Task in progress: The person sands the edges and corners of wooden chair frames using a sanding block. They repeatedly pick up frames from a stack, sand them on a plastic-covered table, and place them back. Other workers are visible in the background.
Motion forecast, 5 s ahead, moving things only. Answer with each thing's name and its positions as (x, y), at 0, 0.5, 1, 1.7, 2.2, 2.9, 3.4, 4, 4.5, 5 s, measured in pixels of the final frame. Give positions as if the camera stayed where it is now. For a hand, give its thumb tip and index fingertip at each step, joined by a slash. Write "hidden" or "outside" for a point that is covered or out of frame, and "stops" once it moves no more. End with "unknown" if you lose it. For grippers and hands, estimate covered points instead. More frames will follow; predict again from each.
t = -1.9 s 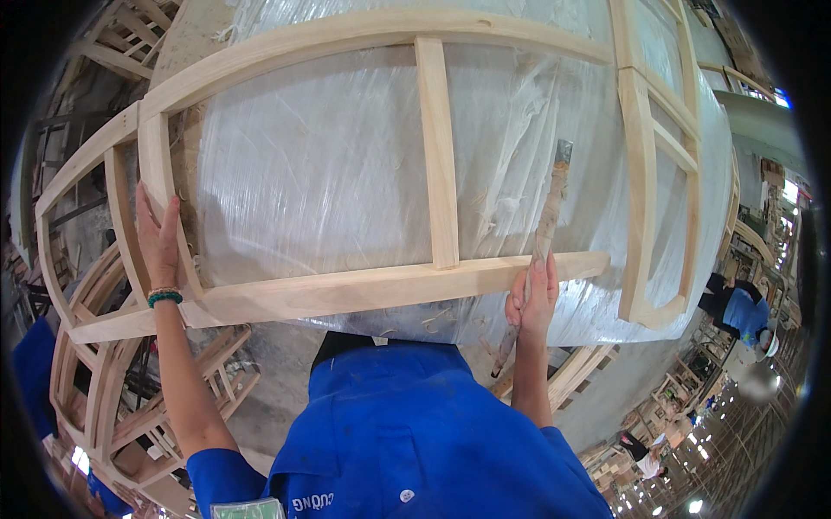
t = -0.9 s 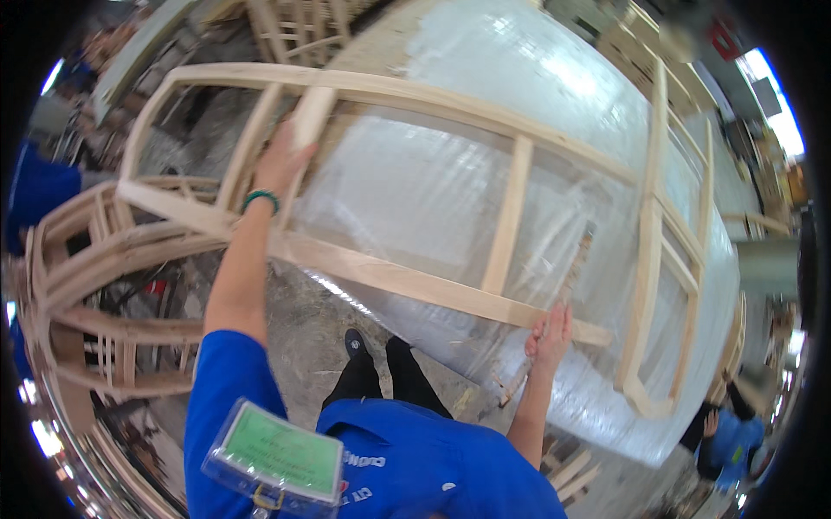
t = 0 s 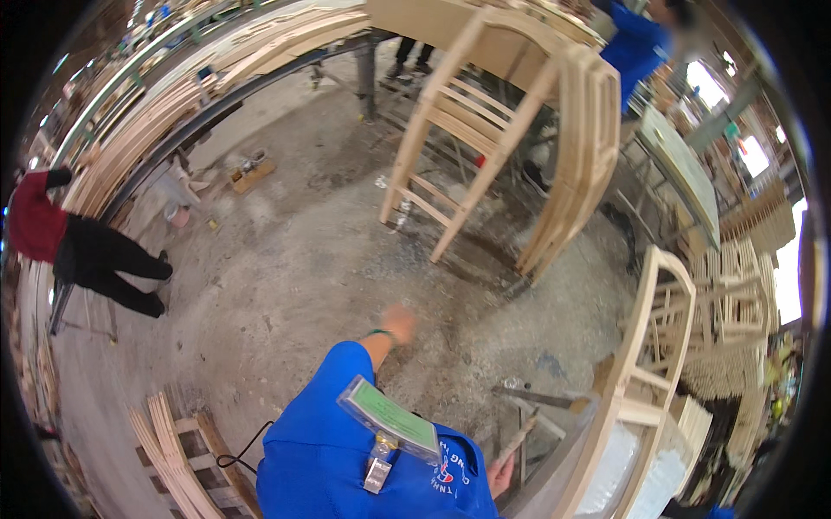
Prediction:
long cloth-wrapped scraper tool: (512, 448) (490, 328) (466, 236) hidden hidden hidden hidden hidden hidden hidden
left hand: (407, 334)/(414, 320) (262, 333)/(259, 338) (235, 276)/(233, 279) (202, 311)/(204, 315) (192, 170)/(187, 170) (164, 130)/(159, 127) (160, 108)/(155, 114) (203, 128)/(213, 127) (211, 182)/(229, 177) (261, 240)/(284, 242)
right hand: (500, 460)/(515, 449) (466, 330)/(471, 326) (456, 230)/(462, 232) (322, 199)/(327, 205) (285, 164)/(291, 169) (254, 161)/(261, 163) (239, 148)/(246, 150) (234, 231)/(243, 238) (199, 318)/(203, 326) (230, 360)/(233, 360)

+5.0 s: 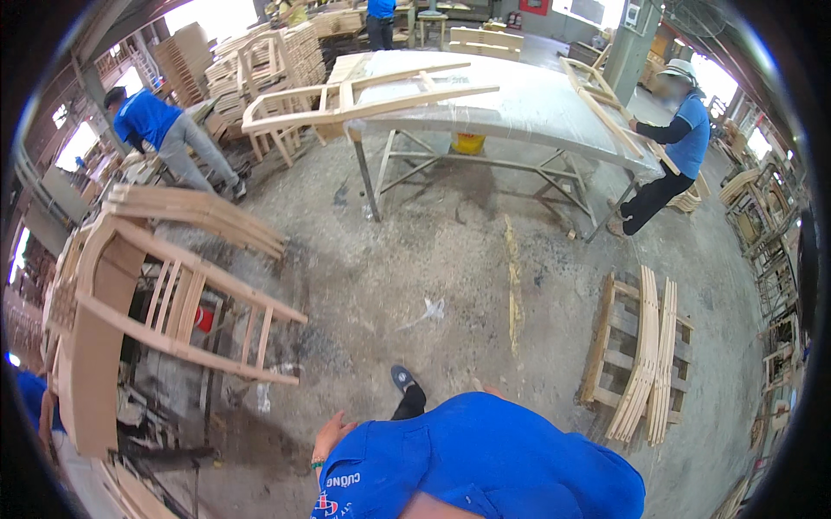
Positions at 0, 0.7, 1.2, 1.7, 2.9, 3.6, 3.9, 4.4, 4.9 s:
long cloth-wrapped scraper tool: hidden hidden (493, 197) (460, 149) (401, 121) (400, 123) (399, 123) (400, 122) (379, 111)
left hand: (355, 423)/(340, 410) (397, 245)/(395, 240) (366, 162)/(364, 161) (405, 114)/(399, 110) (404, 136)/(401, 138) (401, 138)/(401, 136) stops
right hand: (478, 386)/(477, 389) (478, 345)/(476, 353) (493, 188)/(498, 190) (457, 146)/(464, 152) (400, 116)/(405, 121) (399, 114)/(402, 119) (399, 115)/(402, 119) (398, 116)/(400, 119) (378, 106)/(378, 108)

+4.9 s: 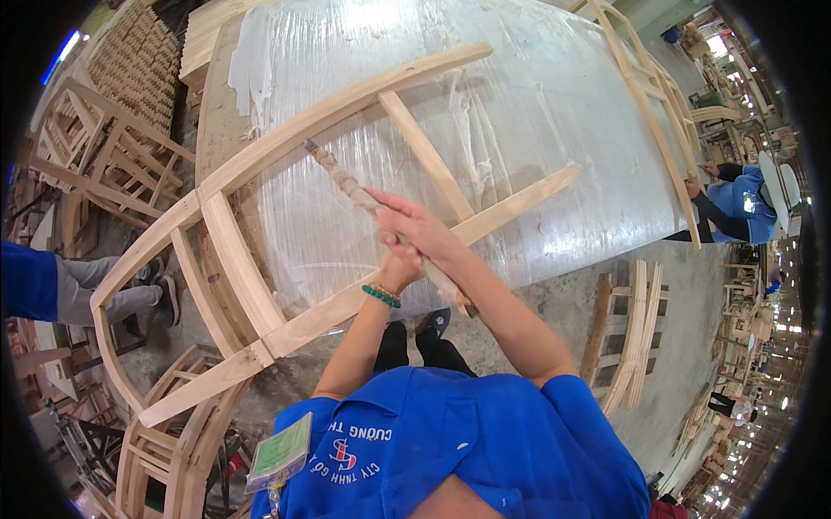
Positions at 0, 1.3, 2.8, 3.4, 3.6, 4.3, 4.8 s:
wooden chair back frame: (240, 263) (245, 243) (305, 208) (298, 205) (304, 205) stops
long cloth-wrapped scraper tool: (390, 223) (595, 283) (448, 291) (444, 264) (441, 291) (442, 265) (437, 279)
left hand: (441, 253)/(434, 233) (336, 318)/(319, 288) (414, 255)/(373, 232) (410, 255)/(372, 233) (414, 254)/(379, 232) stops
right hand: (385, 215)/(374, 191) (599, 292)/(595, 268) (452, 264)/(443, 240) (453, 238)/(452, 212) (447, 259)/(439, 235) (448, 239)/(452, 215) (444, 246)/(439, 222)

